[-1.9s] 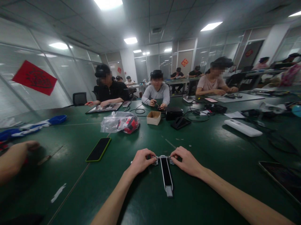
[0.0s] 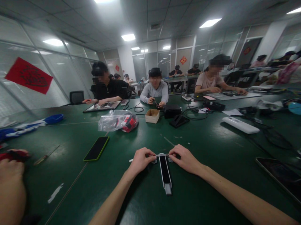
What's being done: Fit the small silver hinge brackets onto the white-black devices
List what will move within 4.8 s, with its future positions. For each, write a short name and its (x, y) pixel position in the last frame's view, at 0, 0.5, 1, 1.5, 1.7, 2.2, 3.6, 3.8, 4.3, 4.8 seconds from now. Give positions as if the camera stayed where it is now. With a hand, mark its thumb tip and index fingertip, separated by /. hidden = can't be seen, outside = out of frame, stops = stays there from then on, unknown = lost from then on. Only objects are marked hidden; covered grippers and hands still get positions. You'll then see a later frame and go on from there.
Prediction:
right hand: (170, 156)/(169, 157) (169, 156)/(168, 157) (177, 148)/(175, 148) (187, 144)/(187, 144) (179, 149)/(177, 148) (170, 156)/(169, 155) (170, 154)/(169, 155) stops

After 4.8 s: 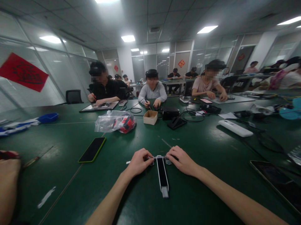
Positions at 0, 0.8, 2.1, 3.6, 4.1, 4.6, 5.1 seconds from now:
left hand: (153, 159)/(153, 159) (153, 159)/(153, 160) (153, 159)/(153, 160) (151, 159)/(154, 159) (164, 164)/(163, 162) (160, 160)/(160, 159) (154, 159)/(154, 159)
right hand: (168, 155)/(166, 158) (171, 157)/(167, 158) (168, 158)/(167, 158) (172, 151)/(170, 151) (166, 162)/(163, 163) (165, 161)/(161, 158) (171, 158)/(170, 159)

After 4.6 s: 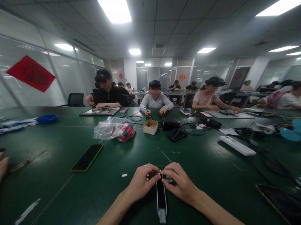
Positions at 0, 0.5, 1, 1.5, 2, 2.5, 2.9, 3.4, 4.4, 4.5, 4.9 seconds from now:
left hand: (159, 175)/(160, 175) (152, 174)/(153, 173) (151, 174)/(152, 174) (152, 173)/(153, 173) (152, 172)/(153, 173) (152, 171)/(152, 174) (152, 173)/(153, 174) stops
right hand: (165, 178)/(161, 174) (171, 174)/(170, 175) stops

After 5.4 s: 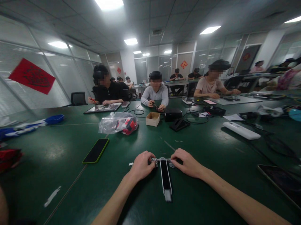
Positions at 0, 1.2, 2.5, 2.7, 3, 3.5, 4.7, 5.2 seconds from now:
white-black elongated device: (166, 178) (166, 178) (201, 147) (210, 142) (222, 137) (218, 132) stops
small silver hinge bracket: (155, 162) (155, 164) (188, 137) (197, 135) (209, 133) (211, 132) (213, 132) (213, 132)
left hand: (154, 161)/(156, 161) (152, 160)/(156, 161) (142, 153)/(145, 152) (143, 153)/(146, 152) (143, 154)/(146, 153) (145, 155)/(147, 155) stops
right hand: (172, 160)/(172, 162) (172, 161)/(172, 163) (196, 143)/(201, 141) unknown

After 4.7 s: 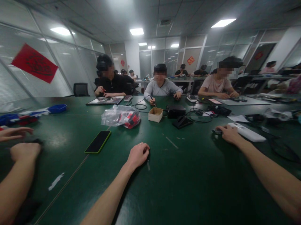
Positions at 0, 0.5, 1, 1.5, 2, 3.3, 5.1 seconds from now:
white-black elongated device: (222, 133) (223, 132) (220, 133) (219, 132) (220, 132) hidden (232, 138)
right hand: (224, 133)/(217, 129) (223, 133)/(216, 127) (218, 130)/(215, 130) (217, 129)/(215, 129) (217, 129)/(215, 128) (212, 128)/(210, 127) (232, 130)/(230, 132)

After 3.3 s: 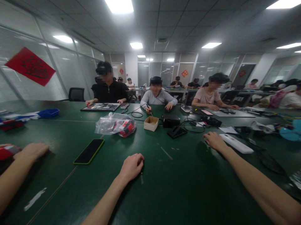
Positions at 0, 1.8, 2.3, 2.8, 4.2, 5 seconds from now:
white-black elongated device: hidden (224, 149) (224, 149) (224, 149) (222, 146) (219, 145)
right hand: (206, 138)/(203, 138) (223, 141)/(222, 143) (223, 140)/(221, 141) (225, 141)/(226, 142) (216, 146)/(221, 149) (214, 145)/(219, 147)

